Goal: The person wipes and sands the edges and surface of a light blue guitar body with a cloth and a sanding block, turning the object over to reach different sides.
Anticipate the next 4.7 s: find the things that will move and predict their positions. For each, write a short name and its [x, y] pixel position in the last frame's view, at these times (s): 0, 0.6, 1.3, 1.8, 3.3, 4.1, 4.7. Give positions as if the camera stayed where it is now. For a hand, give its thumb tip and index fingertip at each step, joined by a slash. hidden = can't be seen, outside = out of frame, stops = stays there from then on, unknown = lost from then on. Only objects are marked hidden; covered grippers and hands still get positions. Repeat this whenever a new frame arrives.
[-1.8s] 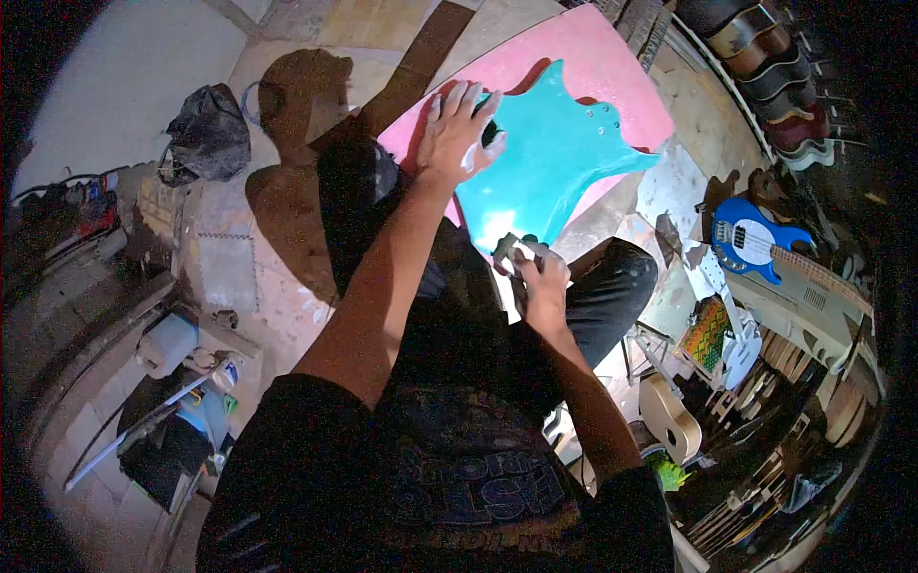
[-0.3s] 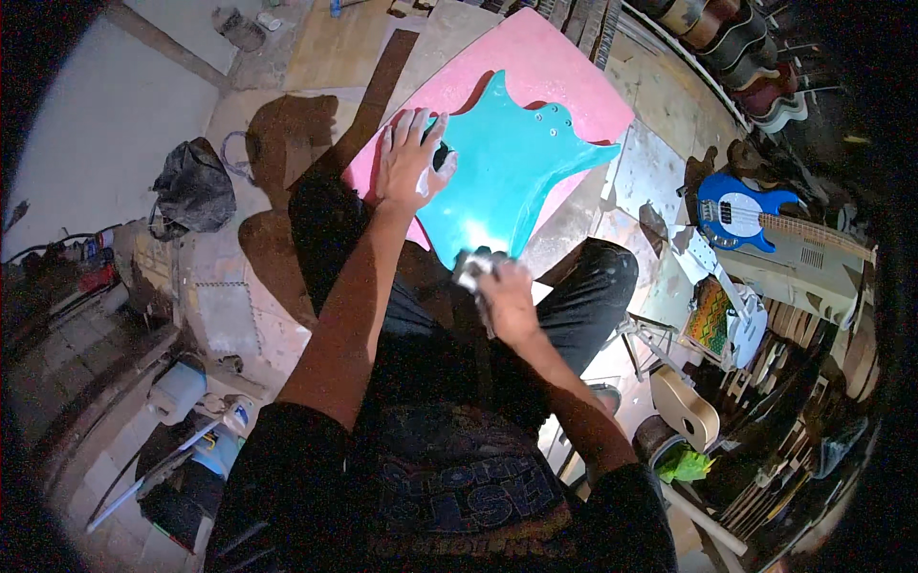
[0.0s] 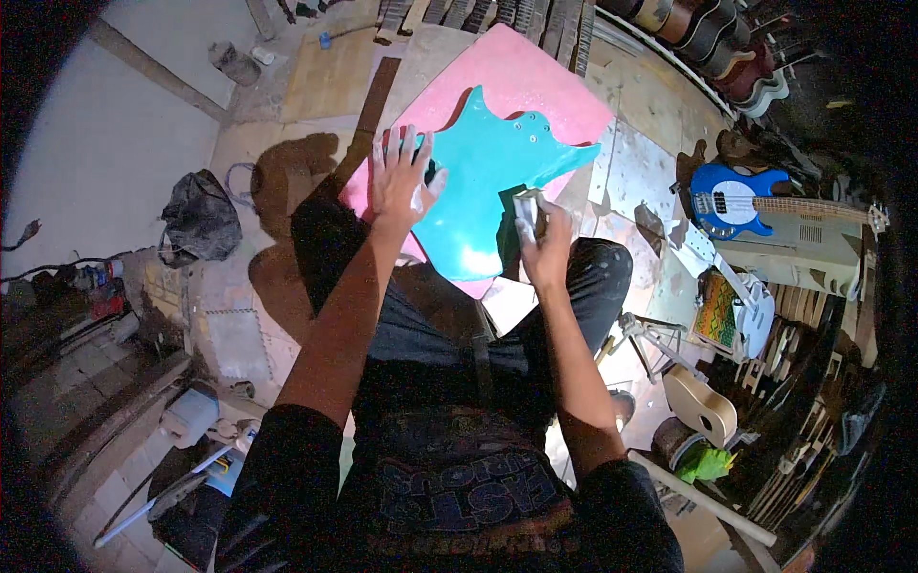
sanding block wrapped in sandpaper: [526, 213] [572, 236] [558, 251] [565, 250] [468, 232] [474, 232] [462, 225]
left hand: [443, 171]/[429, 129] [515, 244]/[518, 199] [522, 263]/[530, 222] [524, 235]/[536, 204] [443, 218]/[442, 204] [471, 227]/[469, 218] [445, 222]/[448, 201]
right hand: [520, 220]/[534, 198] [564, 242]/[589, 232] [575, 244]/[574, 232] [589, 245]/[571, 234] [481, 237]/[489, 220] [501, 236]/[552, 210] [465, 262]/[492, 227]

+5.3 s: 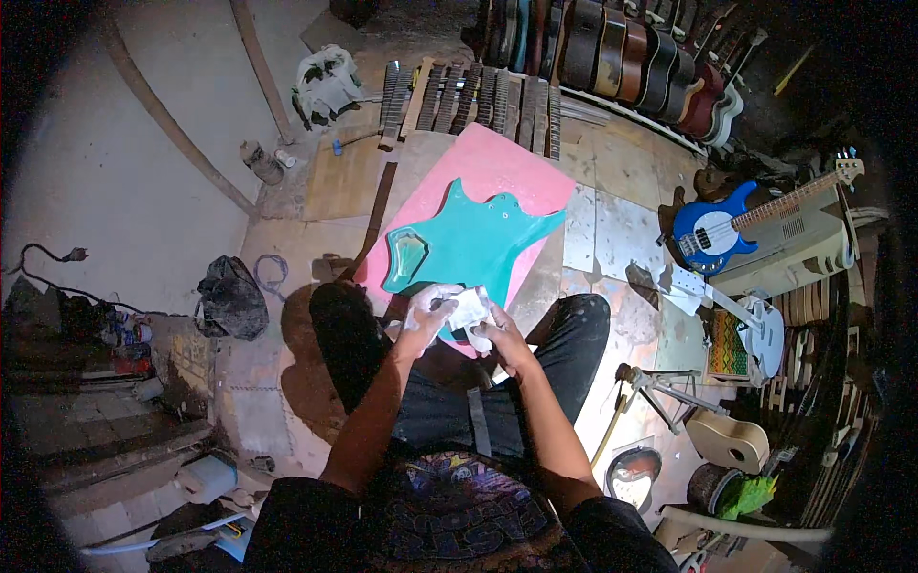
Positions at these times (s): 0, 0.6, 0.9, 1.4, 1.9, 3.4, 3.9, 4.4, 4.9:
light blue guitar body: [468, 245] [468, 245] [468, 245] [467, 255] [468, 252] [446, 241] stops
sanding block wrapped in sandpaper: [470, 314] [486, 326] [497, 323] [515, 312] [545, 292] [508, 302] [512, 301] [524, 281] [491, 313]
left hand: [454, 304]/[457, 291] [470, 308]/[467, 290] [480, 299]/[471, 271] [404, 307]/[426, 269] [440, 309]/[446, 273] [443, 314]/[443, 250] [446, 325]/[441, 248] [447, 330]/[444, 251] unknown
right hand: [476, 328]/[474, 302] [493, 308]/[478, 309] [509, 308]/[490, 297] [519, 300]/[514, 297] [537, 299]/[562, 282] [509, 314]/[511, 300] [515, 315]/[519, 300] [524, 292]/[527, 279] [499, 319]/[499, 306]

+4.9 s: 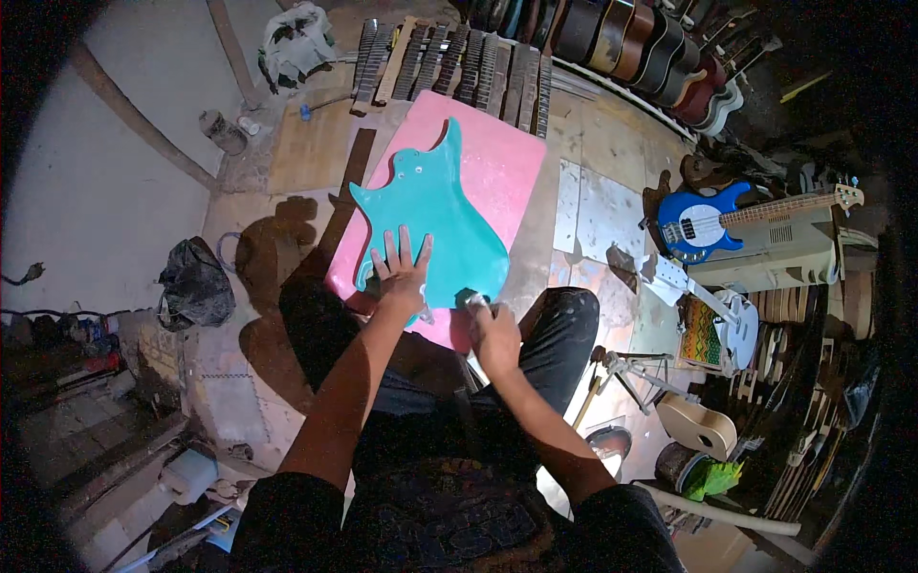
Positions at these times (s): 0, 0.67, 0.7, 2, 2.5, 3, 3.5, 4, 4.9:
sanding block wrapped in sandpaper: [478, 307] [465, 300] [459, 305] [501, 273] [494, 279] [456, 308] [483, 293] [510, 267] [486, 305]
right hand: [486, 313]/[486, 300] [470, 307]/[474, 296] [471, 308]/[474, 298] [497, 285]/[500, 274] [493, 291]/[495, 279] [470, 315]/[467, 302] [484, 304]/[487, 295] [505, 285]/[510, 270] [494, 309]/[496, 297]

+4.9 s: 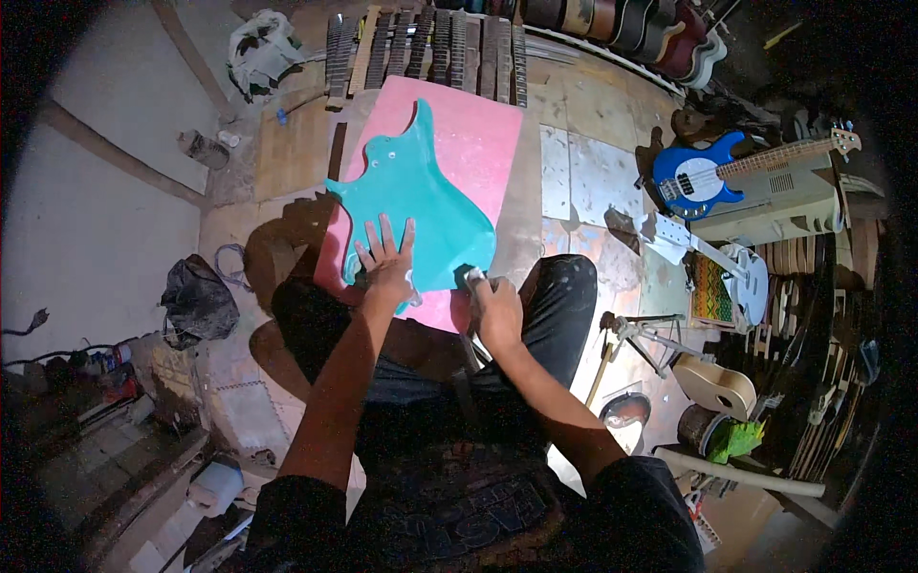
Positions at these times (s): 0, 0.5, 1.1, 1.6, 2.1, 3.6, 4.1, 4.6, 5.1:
sanding block wrapped in sandpaper: [476, 284] [487, 263] [506, 216] [533, 242] [504, 253] [451, 217] [457, 249] [463, 276] [452, 267]
right hand: [485, 286]/[485, 274] [490, 275]/[493, 264] [500, 225]/[516, 202] [522, 249]/[551, 231] [495, 260]/[519, 238] [451, 238]/[451, 227] [462, 262]/[462, 249] [472, 279]/[471, 265] [458, 277]/[452, 263]

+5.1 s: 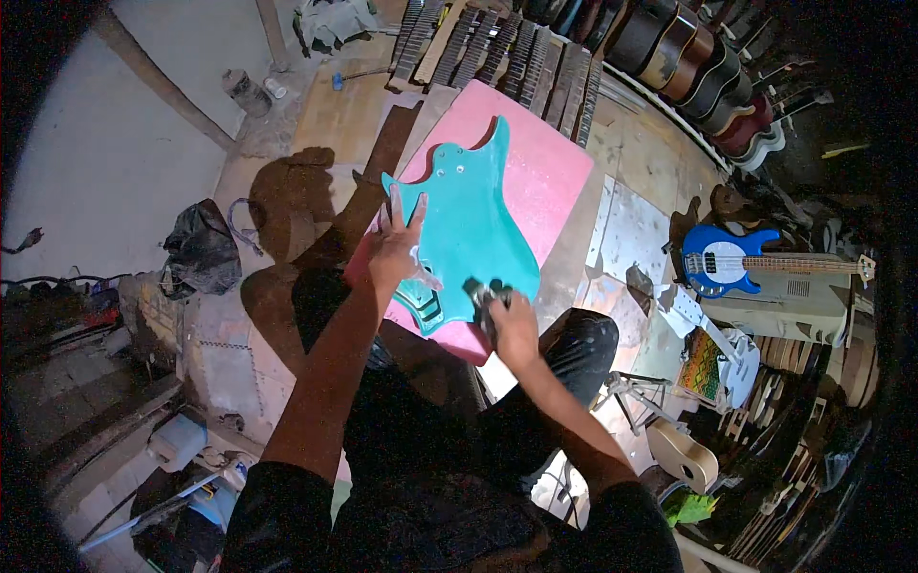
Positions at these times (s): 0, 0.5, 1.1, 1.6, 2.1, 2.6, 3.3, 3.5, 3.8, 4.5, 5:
sanding block wrapped in sandpaper: [488, 301] [463, 268] [454, 240] [442, 268] [444, 297] [446, 305] [507, 247] [468, 304] [497, 282] [522, 266] [521, 268]
left hand: [431, 290]/[421, 195] [410, 272]/[420, 196] [408, 268]/[428, 196] [402, 262]/[427, 196] [399, 259]/[424, 195] [401, 259]/[423, 195] [406, 262]/[426, 196] [408, 266]/[425, 196] [407, 265]/[425, 197] [402, 258]/[425, 195] [408, 262]/[428, 195]
right hand: [491, 312]/[488, 296] [469, 284]/[463, 269] [458, 262]/[454, 245] [450, 287]/[444, 270] [448, 308]/[439, 290] [458, 310]/[454, 297] [496, 266]/[504, 255] [480, 315]/[477, 305] [501, 294]/[501, 284] [517, 287]/[521, 273] [517, 285]/[525, 273]

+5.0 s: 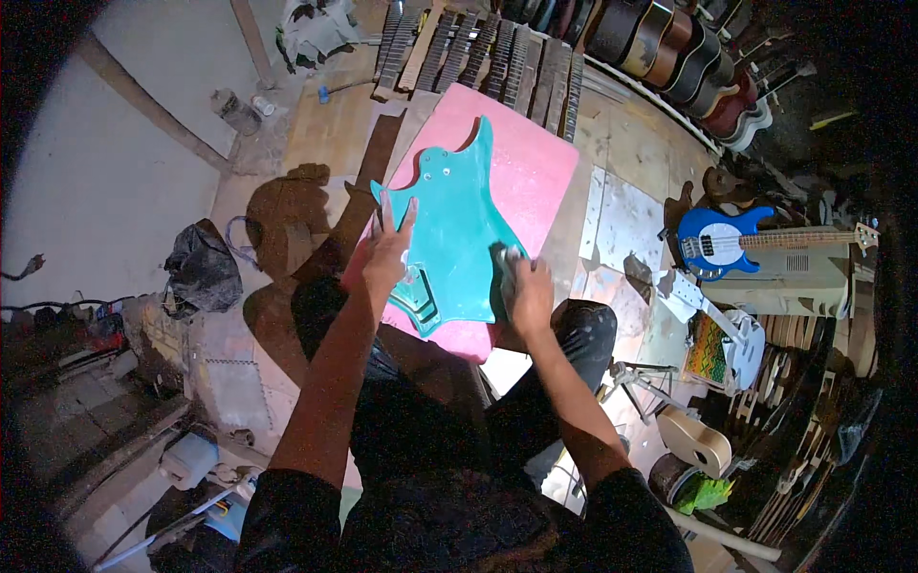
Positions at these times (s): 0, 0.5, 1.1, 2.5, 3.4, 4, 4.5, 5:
sanding block wrapped in sandpaper: [514, 264] [491, 278] [456, 293] [554, 256] [539, 277] [468, 334] [570, 315] [537, 287]
left hand: [402, 267]/[415, 199] [398, 266]/[411, 199] [398, 265]/[410, 201] [469, 243]/[428, 200] [367, 216]/[353, 197] [433, 210]/[402, 183] [519, 242]/[529, 212] [473, 211]/[446, 174]
right hand: [510, 281]/[517, 269] [492, 289]/[492, 278] [463, 301]/[462, 290] [542, 263]/[568, 240] [534, 276]/[554, 262] [467, 336]/[481, 307] [569, 314]/[581, 296] [523, 295]/[548, 272]

